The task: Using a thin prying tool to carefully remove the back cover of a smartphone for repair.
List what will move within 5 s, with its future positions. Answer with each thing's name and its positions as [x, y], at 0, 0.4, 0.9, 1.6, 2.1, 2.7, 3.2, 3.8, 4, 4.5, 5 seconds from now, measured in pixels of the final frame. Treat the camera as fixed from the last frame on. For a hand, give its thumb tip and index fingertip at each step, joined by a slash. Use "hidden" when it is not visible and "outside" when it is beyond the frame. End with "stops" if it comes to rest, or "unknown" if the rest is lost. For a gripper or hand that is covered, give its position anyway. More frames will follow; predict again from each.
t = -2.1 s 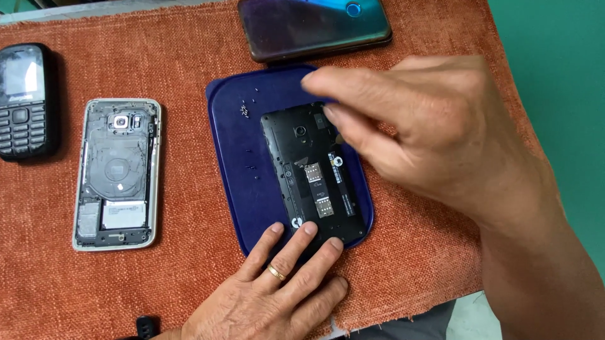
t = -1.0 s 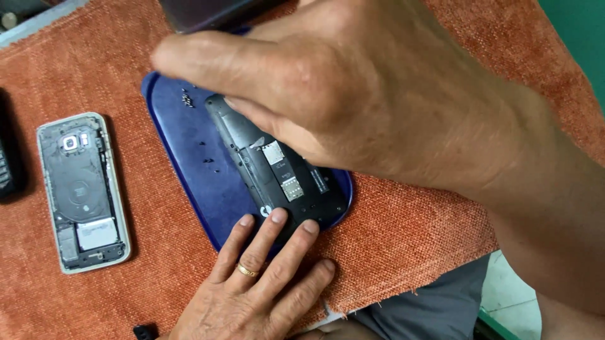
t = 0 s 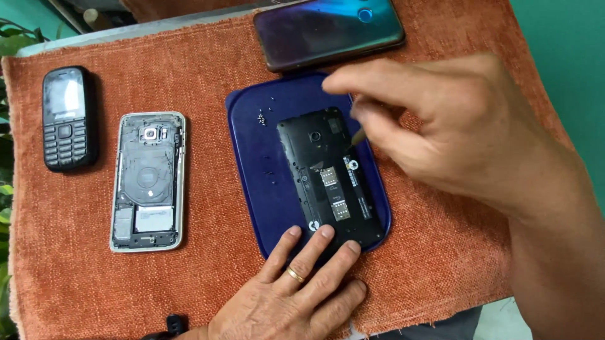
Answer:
thin brass screwdriver: [360, 134] [355, 135] [373, 123] hidden hidden hidden hidden hidden hidden hidden [357, 145]
left hand: [342, 314]/[359, 288] [348, 310]/[360, 286] [347, 309]/[361, 287] [351, 312]/[365, 286] [358, 317]/[365, 283] [357, 318]/[364, 284] [352, 315]/[364, 283] [345, 308]/[364, 283] [346, 305]/[365, 285] [346, 310]/[364, 284] [349, 312]/[365, 287]
right hand: [357, 100]/[332, 80] [366, 109]/[321, 98] [345, 115]/[322, 94] [362, 113]/[321, 92] [346, 99]/[341, 90] [355, 108]/[323, 91] [354, 118]/[326, 95] [356, 99]/[341, 87] [352, 100]/[339, 95] [360, 105]/[331, 90] [347, 119]/[318, 85]

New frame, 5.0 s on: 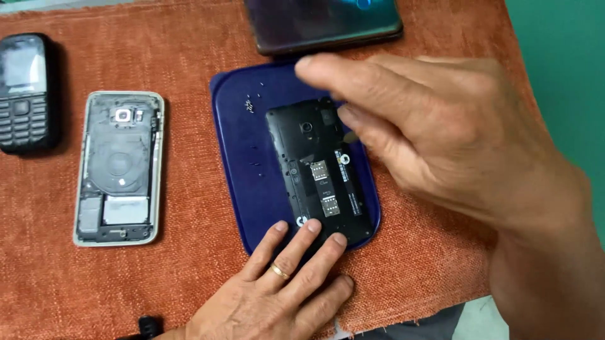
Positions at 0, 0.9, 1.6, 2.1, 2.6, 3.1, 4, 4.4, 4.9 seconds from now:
thin brass screwdriver: [351, 137] [371, 110] hidden hidden hidden [347, 135] [393, 127] hidden hidden
left hand: [331, 310]/[348, 285] [328, 310]/[348, 286] [328, 310]/[349, 285] [332, 310]/[351, 285] [333, 310]/[350, 286] [334, 316]/[348, 286] [323, 313]/[351, 296] [347, 299]/[351, 283] [347, 301]/[357, 289]
right hand: [340, 108]/[312, 69] [316, 98]/[338, 66] [380, 86]/[339, 77] [352, 112]/[316, 90] [360, 109]/[321, 89] [344, 100]/[331, 78] [388, 94]/[387, 66] [398, 79]/[387, 55] [352, 88]/[363, 86]

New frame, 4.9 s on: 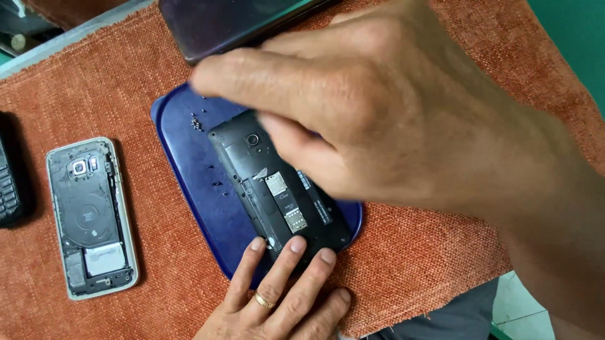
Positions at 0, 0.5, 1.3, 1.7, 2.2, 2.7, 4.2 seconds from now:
left hand: [340, 303]/[347, 289] [334, 314]/[348, 288] [335, 317]/[351, 291] [332, 310]/[348, 279] [313, 305]/[349, 277] [319, 313]/[347, 281] [300, 312]/[330, 268]
right hand: [266, 79]/[266, 76] [218, 102]/[226, 93] [240, 118]/[280, 116] [237, 121]/[285, 124] [246, 109]/[311, 117] [270, 117]/[217, 88] [260, 88]/[249, 92]

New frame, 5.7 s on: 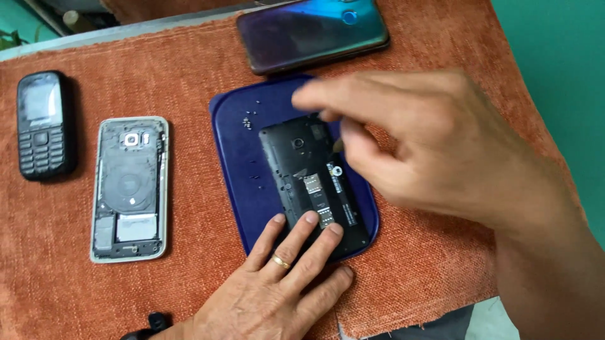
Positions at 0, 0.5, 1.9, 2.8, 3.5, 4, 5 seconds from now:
thin brass screwdriver: [339, 144] [343, 131] hidden [353, 126] [337, 143] [336, 148] [348, 131]
right hand: [355, 119]/[302, 100] [341, 115]/[296, 91] [330, 119]/[288, 103] [330, 103]/[325, 78] [337, 123]/[308, 95] [330, 117]/[300, 71] [346, 93]/[322, 86]

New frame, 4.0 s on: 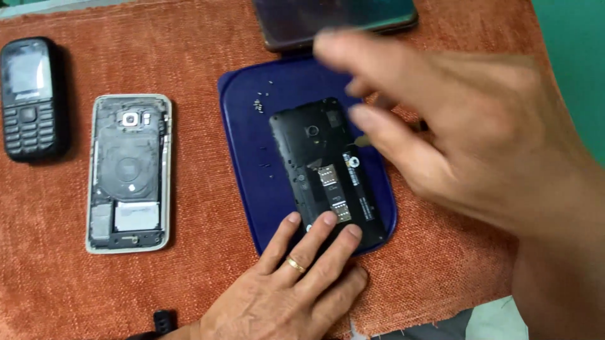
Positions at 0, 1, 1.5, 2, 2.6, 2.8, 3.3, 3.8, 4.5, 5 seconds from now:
thin brass screwdriver: [365, 140] [378, 121] [380, 124] [367, 133] [388, 118] [390, 118] [395, 117] [367, 139] [353, 138] [360, 136]
left hand: [342, 307]/[363, 276] [338, 305]/[363, 277] [337, 305]/[365, 277] [336, 315]/[363, 277] [336, 308]/[363, 278] [336, 305]/[364, 278] [337, 304]/[362, 279] [336, 304]/[363, 277] [346, 323]/[363, 275] [334, 309]/[362, 275]
right hand: [359, 105]/[332, 50] [378, 78]/[353, 69] [371, 121]/[325, 100] [363, 95]/[344, 78] [390, 101]/[339, 62] [355, 101]/[342, 79] [353, 112]/[341, 65] [353, 97]/[348, 87] [388, 114]/[314, 97] [395, 119]/[318, 88]

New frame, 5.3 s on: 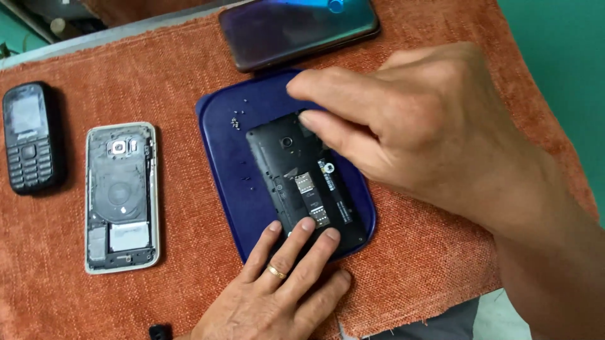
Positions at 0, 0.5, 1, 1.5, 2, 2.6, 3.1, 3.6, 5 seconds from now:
thin brass screwdriver: [319, 141] [326, 137] [333, 134] [319, 141] [327, 138] [337, 133] [324, 138] [334, 120] [266, 163]
left hand: [324, 306]/[349, 278] [324, 307]/[349, 279] [320, 304]/[343, 277] [322, 309]/[344, 277] [325, 310]/[350, 279] [330, 325]/[349, 277] outside/[350, 277] [336, 332]/[350, 277] [244, 178]/[237, 174]
right hand: [302, 105]/[302, 100] [317, 101]/[283, 91] [306, 107]/[307, 74] [318, 97]/[294, 93] [342, 121]/[275, 113] [338, 123]/[279, 103] [318, 99]/[289, 87] [310, 123]/[284, 84] [262, 150]/[243, 111]

